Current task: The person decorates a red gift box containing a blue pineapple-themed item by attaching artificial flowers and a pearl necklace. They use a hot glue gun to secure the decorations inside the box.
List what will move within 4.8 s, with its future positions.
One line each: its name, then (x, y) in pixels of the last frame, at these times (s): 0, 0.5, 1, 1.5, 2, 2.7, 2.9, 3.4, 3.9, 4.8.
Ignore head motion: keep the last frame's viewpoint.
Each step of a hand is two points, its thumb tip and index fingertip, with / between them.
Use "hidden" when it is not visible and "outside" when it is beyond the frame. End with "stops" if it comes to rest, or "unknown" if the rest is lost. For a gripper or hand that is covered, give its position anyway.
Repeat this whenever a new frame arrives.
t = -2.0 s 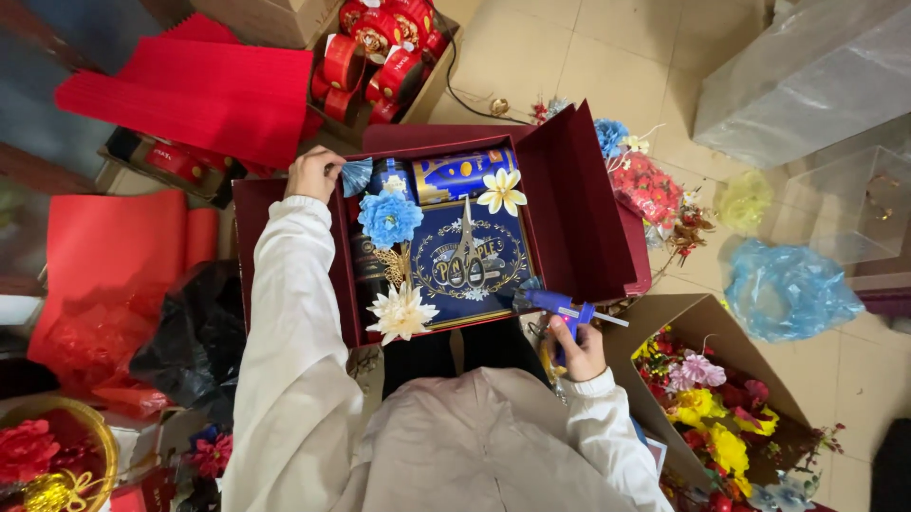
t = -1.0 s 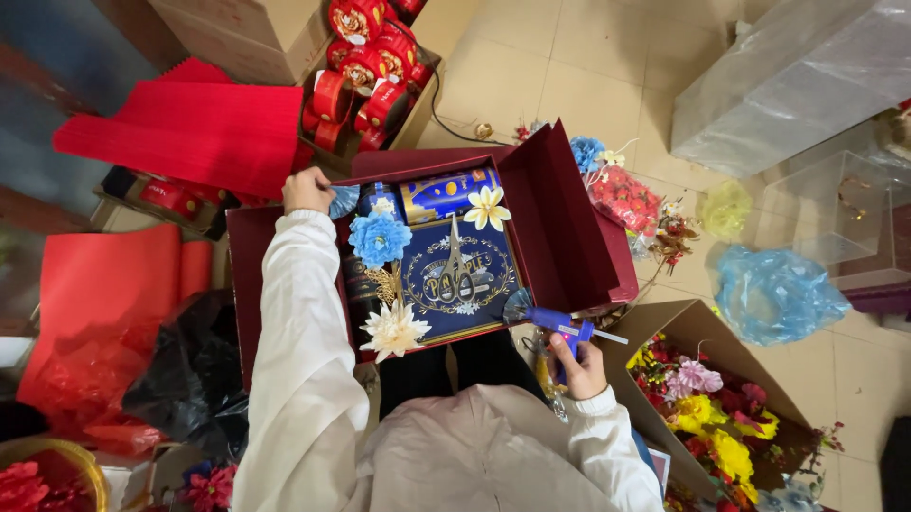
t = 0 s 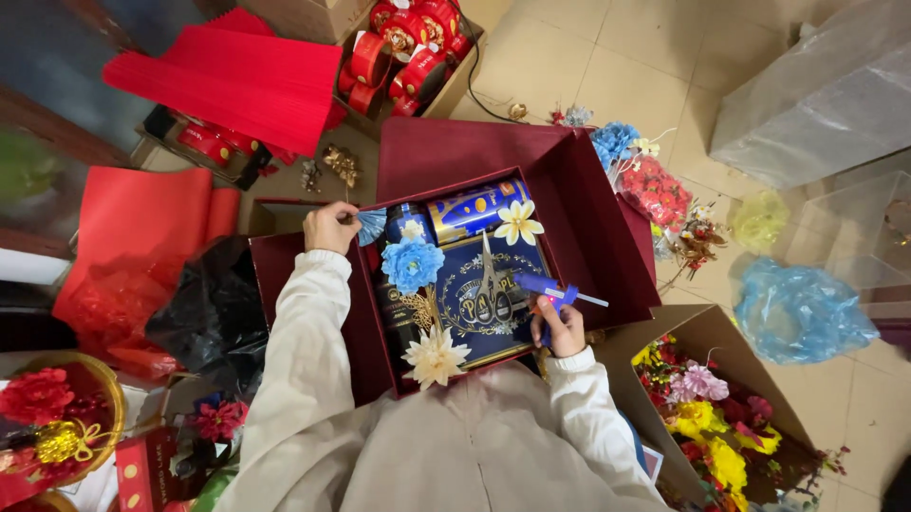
blue pleated paper fan: (370, 225) (372, 222) (375, 222) (374, 223) (374, 221) (371, 225) (369, 223) (376, 220) (364, 205) (409, 247)
blue hot glue gun: (548, 293) (563, 299) (581, 306) (566, 303) (569, 306) (562, 305) (569, 306) (570, 310) (551, 293) (503, 289)
left hand: (355, 220)/(355, 212) (356, 219)/(355, 210) (359, 218)/(362, 212) (358, 218)/(360, 213) (357, 215)/(352, 211) (356, 220)/(352, 214) (368, 232)/(359, 213) (362, 235)/(360, 212) (364, 228)/(353, 218) (408, 270)/(399, 271)
right hand: (545, 295)/(537, 325) (559, 304)/(547, 340) (577, 311)/(555, 335) (561, 309)/(547, 344) (565, 309)/(543, 322) (557, 312)/(542, 344) (563, 308)/(544, 338) (565, 311)/(547, 342) (545, 300)/(533, 337) (494, 299)/(483, 341)

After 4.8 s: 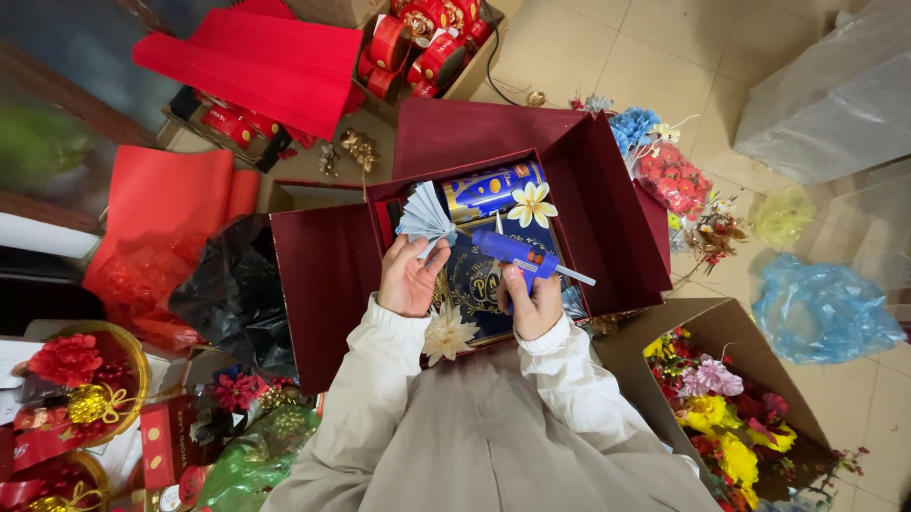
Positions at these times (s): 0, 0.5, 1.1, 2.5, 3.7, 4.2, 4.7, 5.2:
blue pleated paper fan: (426, 216) (424, 216) (426, 216) (394, 197) (390, 200) (386, 205) stops
blue hot glue gun: (518, 256) (517, 256) (522, 257) (533, 259) (539, 261) (549, 266) (556, 268) (557, 268)
left hand: (424, 239)/(415, 240) (421, 241)/(417, 233) (423, 241)/(416, 237) (380, 211)/(385, 208) (383, 208)/(384, 210) (386, 233)/(382, 215) (375, 197)/(350, 183) (373, 200)/(363, 192)
right hand: (510, 265)/(497, 307) (509, 267)/(494, 287) (514, 265)/(495, 285) (525, 268)/(510, 291) (530, 271)/(514, 285) (542, 274)/(524, 288) (548, 276)/(530, 289) (547, 278)/(531, 290)

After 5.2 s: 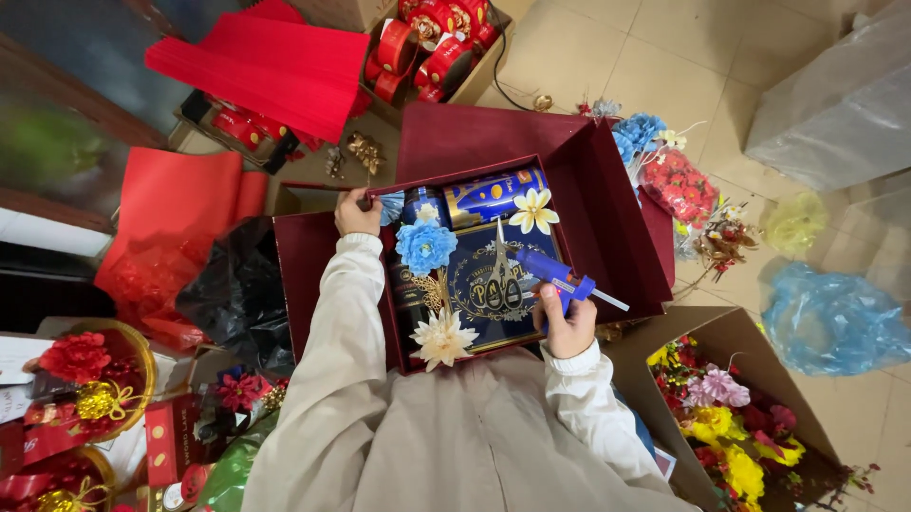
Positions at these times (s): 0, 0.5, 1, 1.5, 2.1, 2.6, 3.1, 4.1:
blue hot glue gun: (558, 276) (556, 277) (556, 280) (570, 284) (563, 283) (578, 287) (589, 297) (589, 294)
left hand: (379, 200)/(369, 192) (377, 201)/(369, 195) (375, 202)/(370, 197) (377, 202)/(368, 195) (400, 224)/(364, 180) (393, 213)/(397, 205) (402, 215)/(401, 208) (379, 200)/(375, 189)
right hand: (547, 286)/(531, 297) (547, 285)/(530, 297) (547, 289)/(530, 300) (560, 288)/(543, 304) (553, 286)/(535, 310) (569, 290)/(550, 306) (576, 301)/(557, 315) (575, 299)/(557, 315)

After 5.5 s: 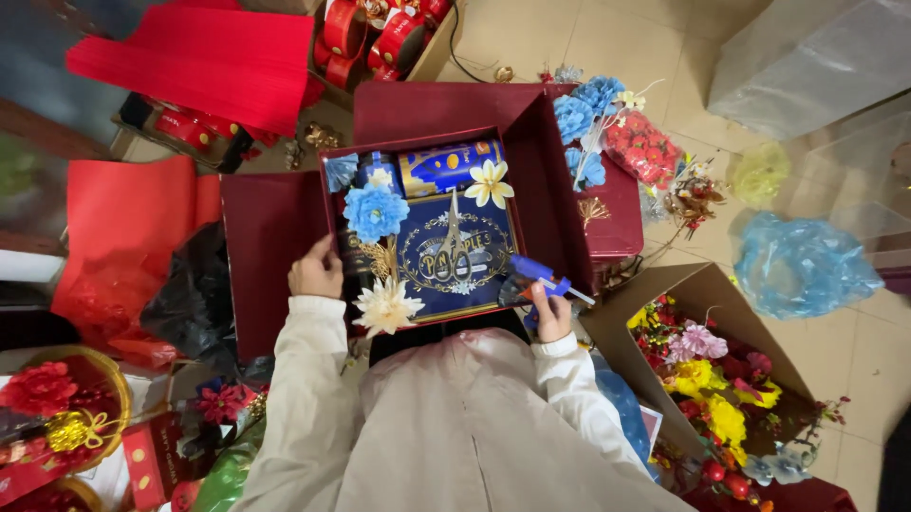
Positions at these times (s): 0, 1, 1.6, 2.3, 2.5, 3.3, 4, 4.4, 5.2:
blue hot glue gun: (539, 276) (657, 233) (647, 223) stops
dark red gift box: (423, 232) (429, 245) (449, 237) (434, 248) stops
white pearl string bow: hidden (562, 230) (559, 211) (560, 272) (424, 297) (429, 287) (443, 288) (453, 296) (456, 295)
left hand: (331, 258)/(330, 240) (400, 292)/(394, 269) (396, 284)/(400, 278) (395, 299)/(385, 279) (434, 312)/(416, 271) (427, 295)/(431, 288) (434, 286)/(441, 284) (438, 290)/(449, 290) (451, 300)/(446, 292)
right hand: (532, 283)/(532, 309) (646, 235)/(647, 236) (559, 232)/(572, 239) (583, 285)/(593, 275) (445, 307)/(445, 298) (451, 280)/(444, 281) (451, 294)/(450, 278) (467, 302)/(452, 285) (479, 287)/(465, 283)

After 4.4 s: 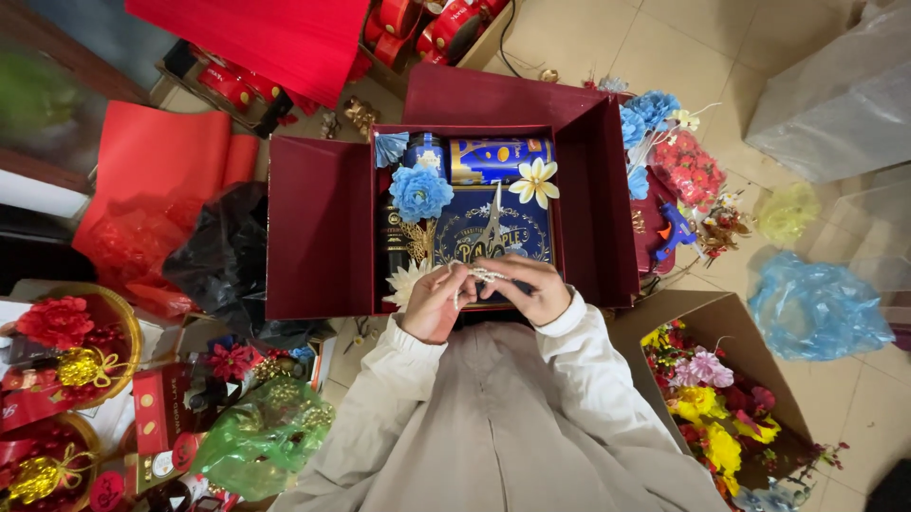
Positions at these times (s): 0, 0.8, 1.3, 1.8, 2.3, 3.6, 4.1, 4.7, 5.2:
left hand: (461, 269)/(471, 270) (475, 279)/(471, 270) (467, 286)/(475, 284) (463, 292)/(468, 286) (475, 296)/(472, 267) (459, 279)/(455, 248) (466, 284)/(465, 271) (465, 284)/(465, 279) (461, 275)/(459, 274)
right hand: (492, 282)/(480, 262) (503, 270)/(490, 264) (482, 295)/(481, 284) (493, 273)/(480, 272) (482, 281)/(484, 275) (474, 273)/(478, 266) (464, 283)/(472, 263) (472, 283)/(472, 275) (467, 278)/(467, 274)

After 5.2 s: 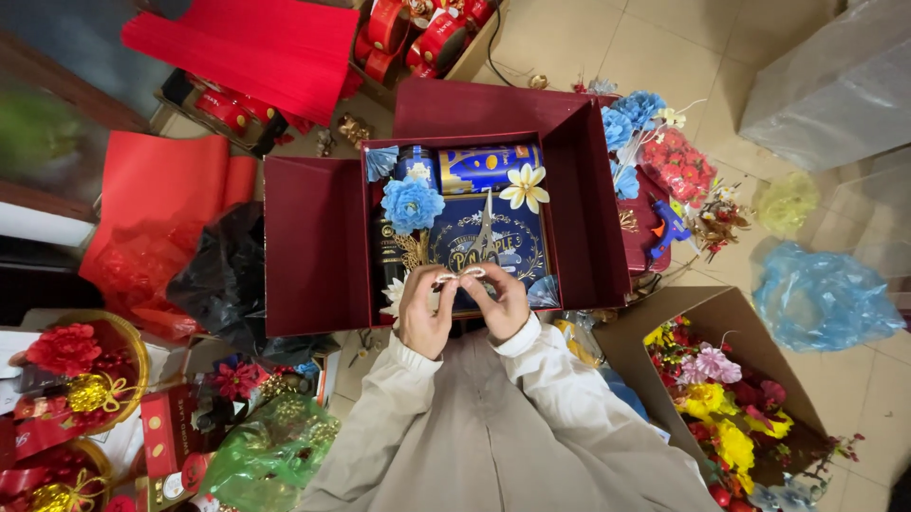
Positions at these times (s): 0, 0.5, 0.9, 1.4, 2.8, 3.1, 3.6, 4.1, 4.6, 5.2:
white pearl string bow: (461, 276) (465, 184) (446, 153) (467, 207) (664, 246) (615, 237) (628, 247) stops
cream flower sprig with white stems: (669, 118) (669, 118) (669, 118) (669, 118) (669, 118) (669, 118) (686, 88) (559, 97) (439, 198) (456, 218)
left hand: (455, 279)/(454, 278) (413, 261)/(389, 239) (407, 257)/(375, 233) (440, 230)/(429, 202) (605, 331)/(636, 295) (575, 314)/(590, 289) (590, 321)/(607, 291) (520, 259)/(527, 226) (409, 240)/(411, 229) (450, 256)/(435, 248)
right hand: (462, 282)/(462, 278) (469, 184)/(476, 191) (452, 156)/(461, 152) (470, 214)/(470, 207) (625, 244)/(627, 246) (590, 236)/(603, 234) (607, 183)/(602, 188) (574, 272)/(570, 273) (461, 275)/(458, 271) (453, 235)/(463, 219)

